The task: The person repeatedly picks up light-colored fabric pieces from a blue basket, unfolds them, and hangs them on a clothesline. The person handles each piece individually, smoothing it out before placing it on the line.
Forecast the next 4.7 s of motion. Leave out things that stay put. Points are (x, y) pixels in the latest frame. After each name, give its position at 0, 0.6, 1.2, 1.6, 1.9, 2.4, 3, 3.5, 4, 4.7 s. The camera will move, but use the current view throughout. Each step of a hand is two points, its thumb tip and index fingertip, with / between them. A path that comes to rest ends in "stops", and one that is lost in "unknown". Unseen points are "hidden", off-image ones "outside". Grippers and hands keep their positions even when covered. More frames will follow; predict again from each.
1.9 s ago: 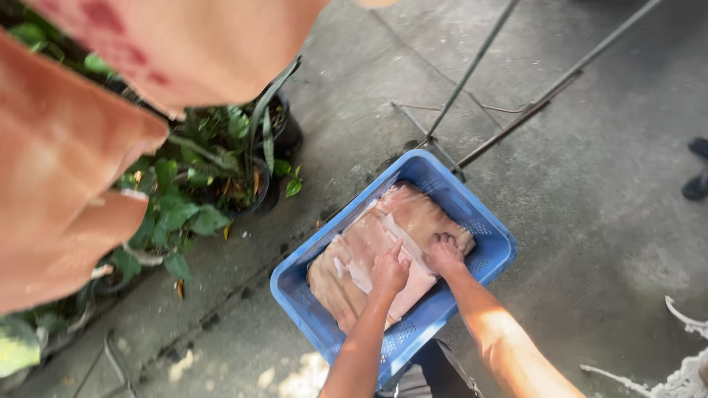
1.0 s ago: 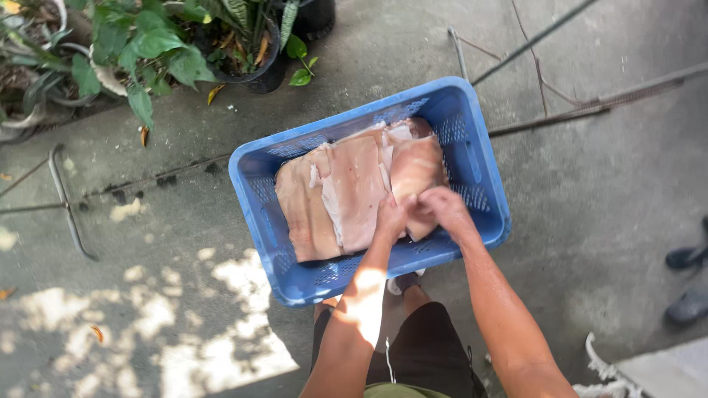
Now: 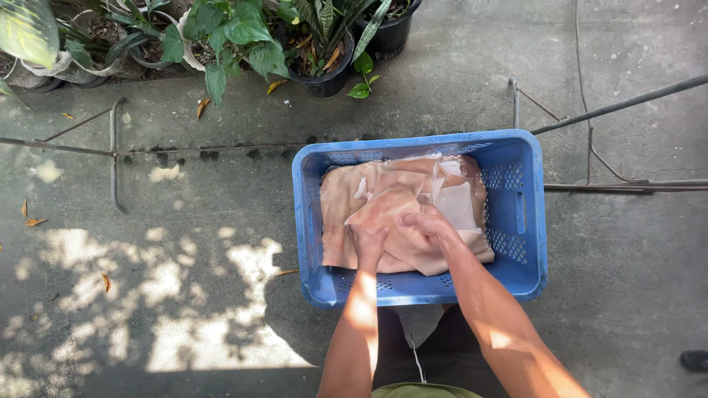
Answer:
pale peach skin-like sheet, long and tapered: (398, 227) (428, 227) (519, 237) outside hidden hidden outside outside hidden hidden
pink skin-like sheet with small dark spots: (404, 179) (442, 231) outside hidden hidden hidden hidden hidden hidden hidden
left hand: (386, 230)/(360, 218) (411, 271)/(415, 230) (486, 319)/(502, 253) outside unknown
right hand: (400, 220)/(398, 214) (457, 246)/(446, 234) (603, 261)/(612, 238) unknown

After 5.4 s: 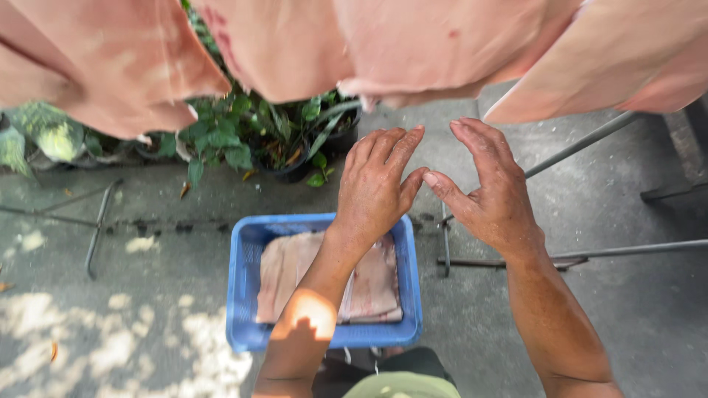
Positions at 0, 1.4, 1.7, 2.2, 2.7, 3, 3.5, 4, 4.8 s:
pale pink skin-like sheet with rounded end: hidden (318, 257) (302, 271) (278, 296) (266, 291) (279, 264) (282, 260) (294, 265) (286, 271)
tan skin-like sheet with pointed corner: (282, 271) (282, 271) (282, 271) (277, 236) (269, 232) (316, 206) (335, 278) (299, 244) (281, 231)
left hand: (423, 174)/(420, 125) (311, 256)/(302, 247) (288, 300)/(293, 286) (266, 307)/(270, 304) (257, 299)/(263, 295) (252, 262)/(260, 263) (266, 239)/(275, 235) (298, 293)/(289, 290) (286, 272)/(286, 266)
right hand: (426, 177)/(452, 123) (333, 265)/(330, 256) (343, 267)/(337, 262) (287, 237)/(297, 232) (298, 235)/(295, 226) (354, 220)/(349, 203) (383, 262)/(372, 254) (319, 278)/(325, 273) (303, 249)/(327, 228)

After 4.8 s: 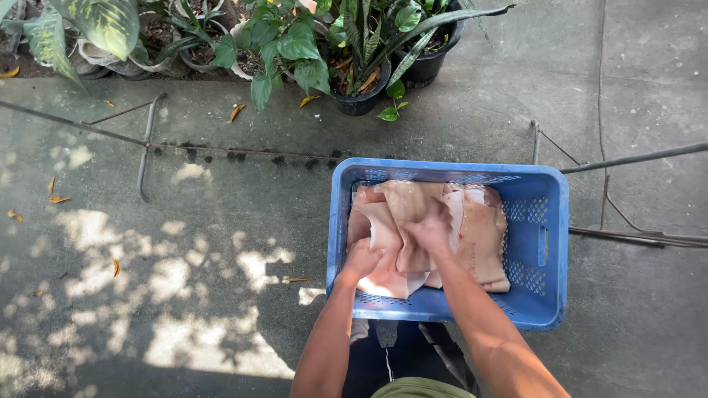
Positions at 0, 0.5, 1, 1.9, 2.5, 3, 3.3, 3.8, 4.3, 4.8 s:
pale pink skin-like sheet with rounded end: (382, 249) (417, 251) (401, 250) (418, 235) (469, 195) hidden hidden outside outside outside
tan skin-like sheet with pointed corner: (415, 216) (431, 208) (431, 208) hidden hidden hidden hidden hidden hidden hidden
peach skin-like sheet with faint red stamp: (482, 234) (480, 238) (462, 240) (511, 238) outside hidden hidden outside outside hidden
left hand: (384, 251)/(380, 244) (419, 257)/(422, 246) (402, 243)/(403, 238) (427, 277)/(424, 240) (491, 222)/(522, 191) unknown
right hand: (401, 226)/(427, 201) (483, 222)/(499, 230) (465, 249)/(467, 233) (521, 255)/(506, 217) outside unknown

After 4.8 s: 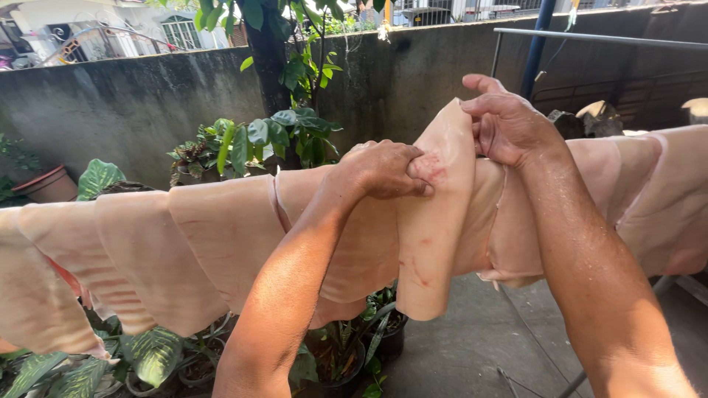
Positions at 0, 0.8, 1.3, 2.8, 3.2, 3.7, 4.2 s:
peach skin-like sheet with faint red stamp: (435, 210) (442, 230) (435, 238) (441, 232) (448, 230) (443, 240) (443, 240)
left hand: (431, 195)/(421, 157) (426, 193)/(419, 166) (428, 200)/(416, 149) (433, 192)/(413, 154) (428, 202)/(419, 167) (436, 259)/(435, 220) (395, 367)/(380, 331)
right hand: (471, 105)/(463, 80) (461, 139)/(475, 123) (455, 163)/(458, 155) (471, 229)/(498, 214) (482, 241)/(504, 226) (461, 264)/(492, 227) (422, 361)/(430, 321)

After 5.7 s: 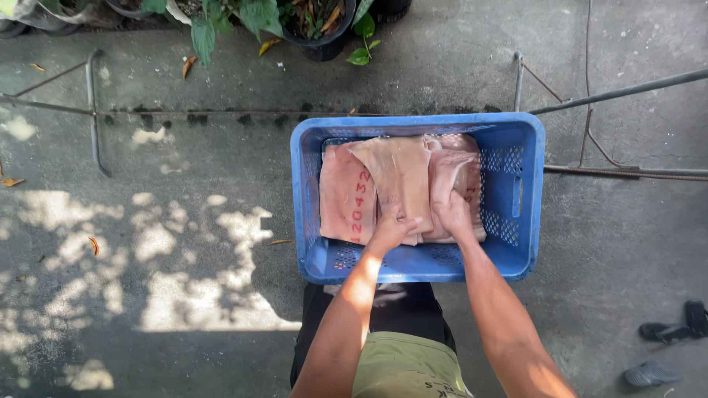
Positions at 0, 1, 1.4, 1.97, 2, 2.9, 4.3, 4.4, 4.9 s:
tan skin-like sheet with pointed corner: (398, 179) (403, 158) (429, 165) (457, 181) stops
pink skin-like sheet with narrow tail: (445, 182) (377, 225) (371, 223) (349, 217) (348, 216) (376, 227) (274, 234) (269, 241) (253, 290)
peach skin-like sheet with jagged edge: hidden hidden hidden (405, 185) (404, 184) (409, 182) (314, 160) (324, 165) (383, 146)
left hand: (419, 220)/(409, 204) (370, 231)/(375, 219) (360, 224)/(361, 212) (353, 220)/(351, 210) (354, 221)/(352, 212) (369, 229)/(369, 220) (273, 211)/(288, 192) (266, 206)/(284, 191) (264, 271)/(287, 257)
right hand: (436, 202)/(445, 191) (412, 171)/(430, 168) (434, 174)/(445, 165) (364, 177)/(378, 169) (362, 178)/(376, 171) (398, 199)/(407, 177) (318, 145)/(328, 123) (344, 151)/(351, 132) (407, 214)/(401, 184)

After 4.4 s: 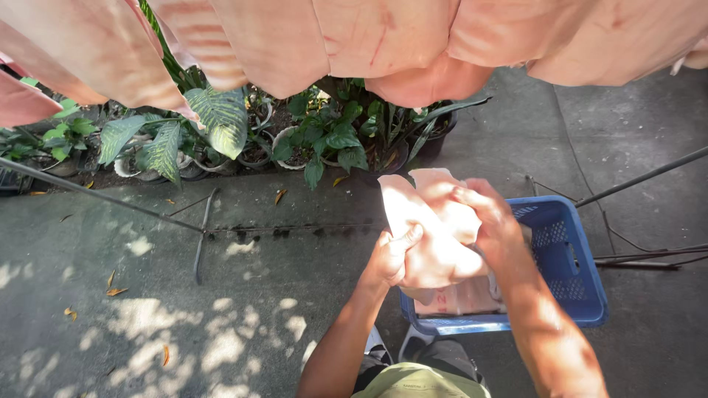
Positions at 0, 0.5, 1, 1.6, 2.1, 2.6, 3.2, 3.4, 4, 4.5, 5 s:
pink skin-like sheet with narrow tail: (426, 241) (460, 227) (502, 145) outside outside outside outside outside outside hidden hidden
peach skin-like sheet with jagged edge: (448, 201) (498, 172) outside outside outside outside outside outside outside hidden hidden
left hand: (417, 226)/(424, 219) (455, 227)/(460, 226) (468, 121)/(475, 108) outside outside outside outside outside outside (563, 165)/(561, 147) (521, 280)/(520, 274)
right hand: (462, 190)/(460, 185) (513, 204)/(506, 191) (644, 31)/outside outside outside outside outside outside outside (584, 152)/(586, 138) (529, 282)/(554, 275)

